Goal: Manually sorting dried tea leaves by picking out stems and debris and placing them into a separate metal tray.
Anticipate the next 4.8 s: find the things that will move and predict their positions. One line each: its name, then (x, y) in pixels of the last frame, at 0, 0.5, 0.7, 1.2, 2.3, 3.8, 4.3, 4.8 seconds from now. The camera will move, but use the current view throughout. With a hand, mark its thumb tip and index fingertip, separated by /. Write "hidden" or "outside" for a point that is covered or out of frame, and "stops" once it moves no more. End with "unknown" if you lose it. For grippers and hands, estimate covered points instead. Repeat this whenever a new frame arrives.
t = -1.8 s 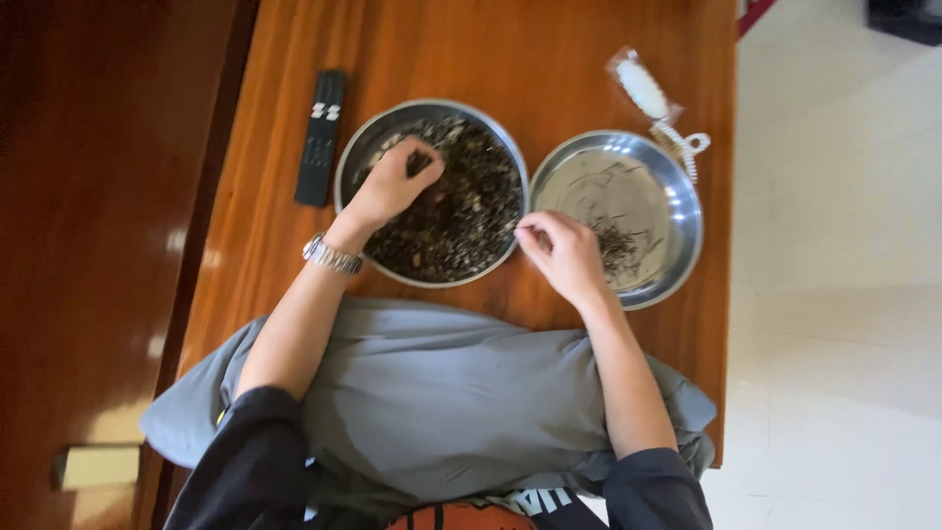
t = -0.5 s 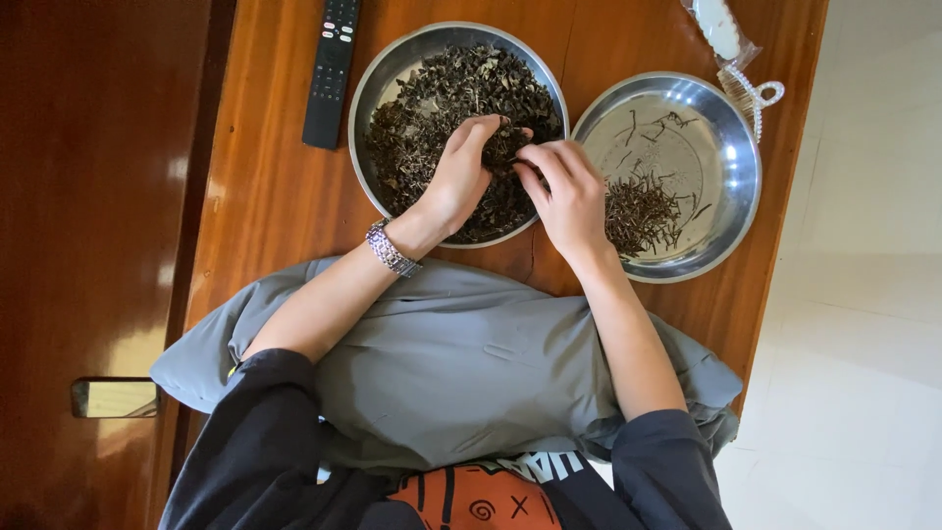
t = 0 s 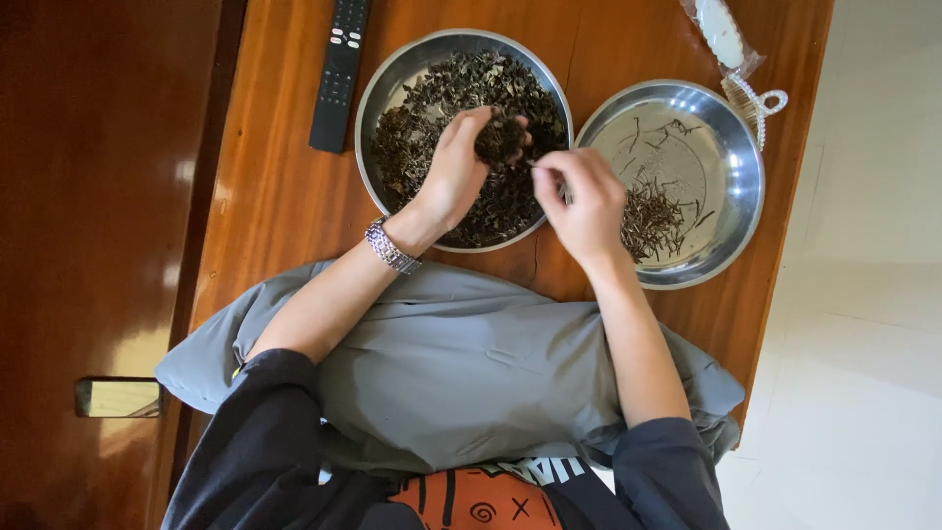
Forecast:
left hand: (488, 109)/(505, 107) (460, 98)/(505, 98) (458, 101)/(505, 95) (465, 105)/(505, 101) (511, 135)/(512, 133) (495, 146)/(499, 139) (481, 154)/(502, 142) (496, 148)/(496, 148)
right hand: (544, 162)/(544, 166) (546, 163)/(548, 149) (498, 189)/(506, 155) (494, 192)/(507, 144) (554, 174)/(522, 141) (632, 141)/(637, 137) (617, 155)/(631, 140) (613, 149)/(614, 147)

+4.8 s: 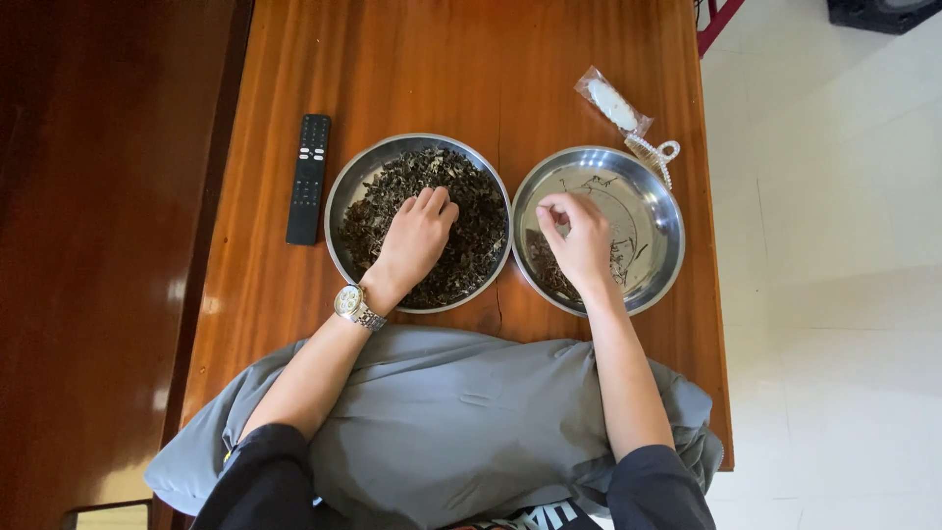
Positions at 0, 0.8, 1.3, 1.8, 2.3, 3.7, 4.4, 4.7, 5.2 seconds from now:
left hand: (446, 220)/(446, 220) (478, 245)/(479, 244) (427, 284)/(397, 219) (408, 244)/(407, 211) (405, 194)/(405, 188) (418, 221)/(418, 216) (476, 243)/(479, 241) (479, 245)/(482, 245) (484, 246)/(487, 250)
right hand: (542, 206)/(542, 204) (489, 244)/(491, 243) (536, 215)/(534, 220) (526, 216)/(526, 222) (521, 217)/(521, 225) (508, 228)/(507, 232) (490, 246)/(489, 242) (490, 246)/(492, 239) (490, 245)/(493, 248)

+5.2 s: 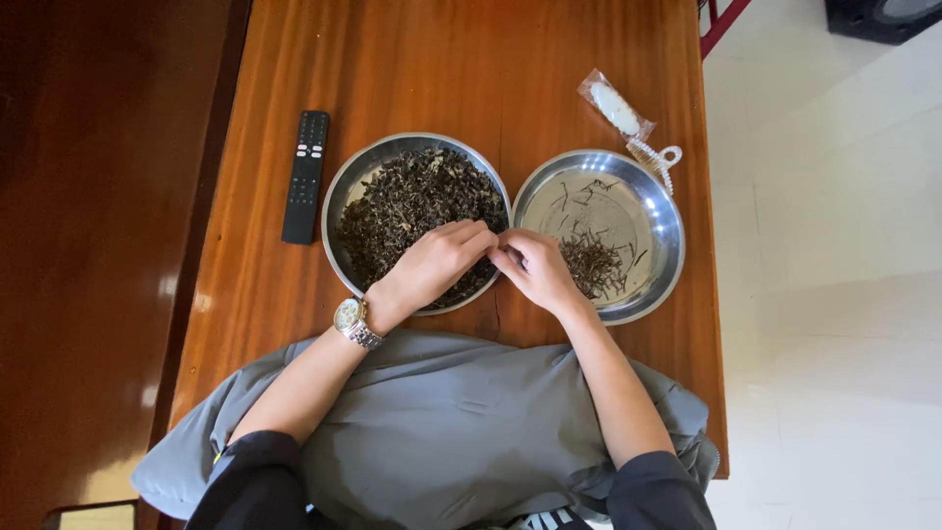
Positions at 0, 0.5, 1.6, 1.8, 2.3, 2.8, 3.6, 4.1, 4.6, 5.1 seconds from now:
left hand: (484, 250)/(487, 255) (437, 260)/(431, 227) (437, 240)/(429, 234) (455, 236)/(444, 231) (490, 251)/(482, 254) (414, 236)/(404, 221) (408, 212)/(401, 204) (387, 219)/(374, 206) (445, 223)/(434, 216) (440, 226)/(422, 220)
right hand: (490, 249)/(493, 252) (527, 228)/(535, 245) (520, 228)/(538, 253) (512, 232)/(524, 250) (495, 248)/(493, 251) (556, 228)/(561, 251) (528, 227)/(542, 251) (531, 225)/(546, 254) (529, 226)/(544, 252) (521, 229)/(539, 254)

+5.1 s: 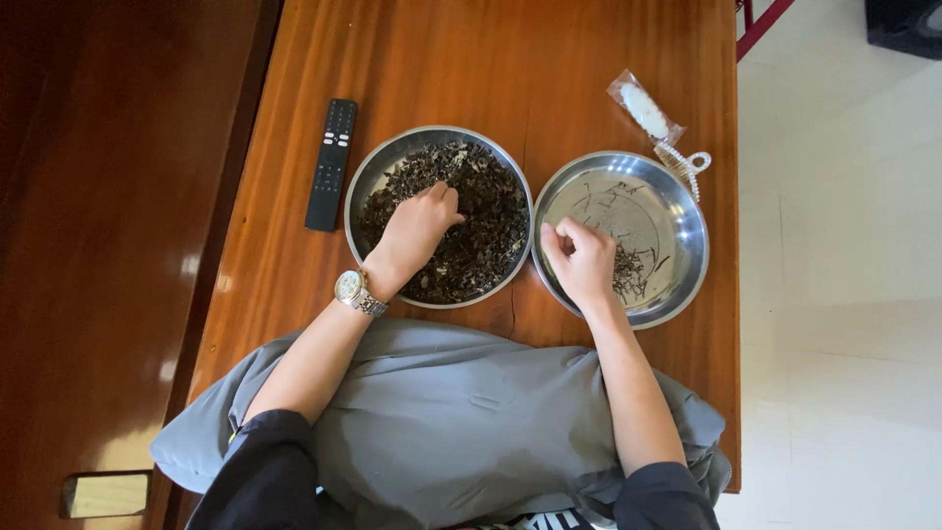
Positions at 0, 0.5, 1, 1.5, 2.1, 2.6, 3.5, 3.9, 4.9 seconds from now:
left hand: (461, 219)/(443, 212) (507, 255)/(499, 248) (501, 245)/(498, 241) (420, 260)/(405, 205) (428, 220)/(433, 200) (453, 205)/(433, 199) (454, 212)/(448, 205) (454, 209)/(456, 209) (493, 245)/(504, 242)
right hand: (542, 226)/(558, 252) (512, 248)/(521, 253) (514, 246)/(521, 252) (552, 230)/(565, 250) (550, 229)/(562, 249) (546, 228)/(558, 248) (540, 228)/(553, 246) (537, 231)/(549, 246) (515, 242)/(516, 245)

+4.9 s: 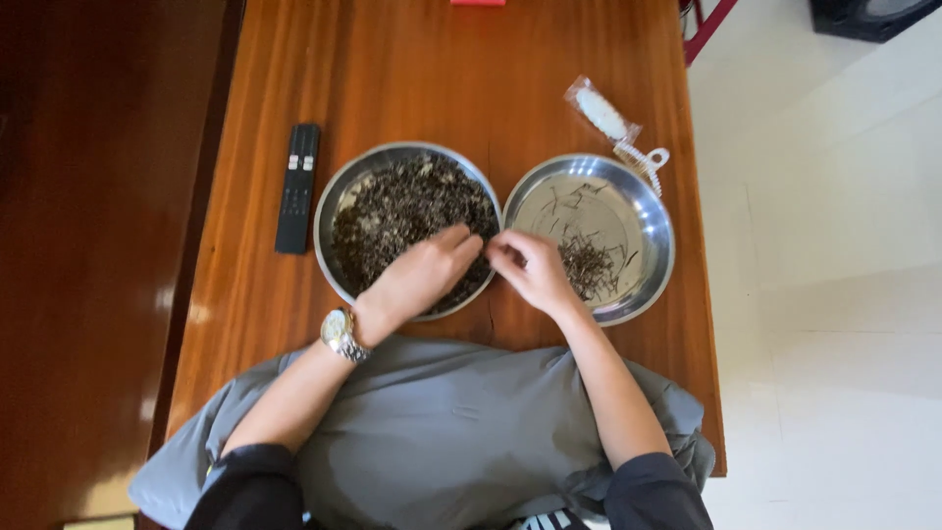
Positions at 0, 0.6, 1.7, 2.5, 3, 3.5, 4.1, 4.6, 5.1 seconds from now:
left hand: (465, 254)/(475, 250) (448, 231)/(449, 233) (431, 234)/(421, 223) (427, 243)/(414, 237) (427, 241)/(414, 235) (430, 221)/(424, 216) (467, 237)/(461, 232) (472, 251)/(463, 247) (462, 243)/(457, 239)
right hand: (487, 249)/(487, 252) (504, 235)/(504, 232) (534, 229)/(533, 227) (518, 232)/(517, 233) (515, 234)/(514, 234) (507, 239)/(507, 238) (485, 252)/(479, 238) (478, 247)/(477, 242) (479, 241)/(477, 239)

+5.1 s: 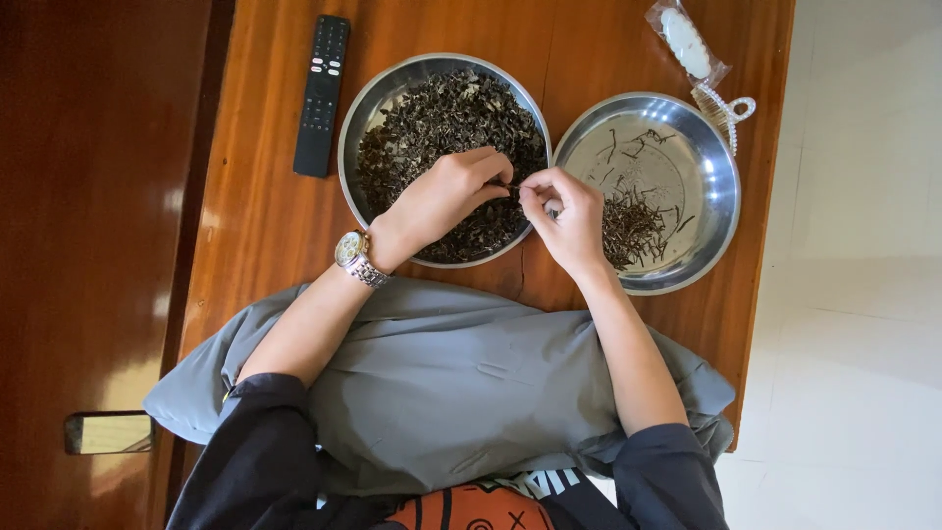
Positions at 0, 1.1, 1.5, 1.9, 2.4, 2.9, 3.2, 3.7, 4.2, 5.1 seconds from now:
dried tea leaf with stem: (514, 187) (517, 198) (522, 199) (527, 195) (519, 191) (515, 194) (513, 199) (516, 191) (518, 192) (534, 197)
left hand: (508, 190)/(504, 184) (507, 205)/(511, 202) (517, 206)/(514, 203) (523, 197)/(522, 197) (511, 192)/(512, 196) (506, 191)/(506, 195) (509, 192)/(505, 202) (495, 167)/(493, 174) (501, 175)/(494, 181) (479, 195)/(469, 187)
right hand: (525, 187)/(522, 185) (518, 196)/(519, 191) (524, 199)/(522, 203) (532, 196)/(524, 198) (526, 195)/(522, 189) (522, 196)/(520, 192) (518, 198)/(518, 195) (527, 198)/(524, 194) (530, 192)/(525, 193) (544, 185)/(545, 187)

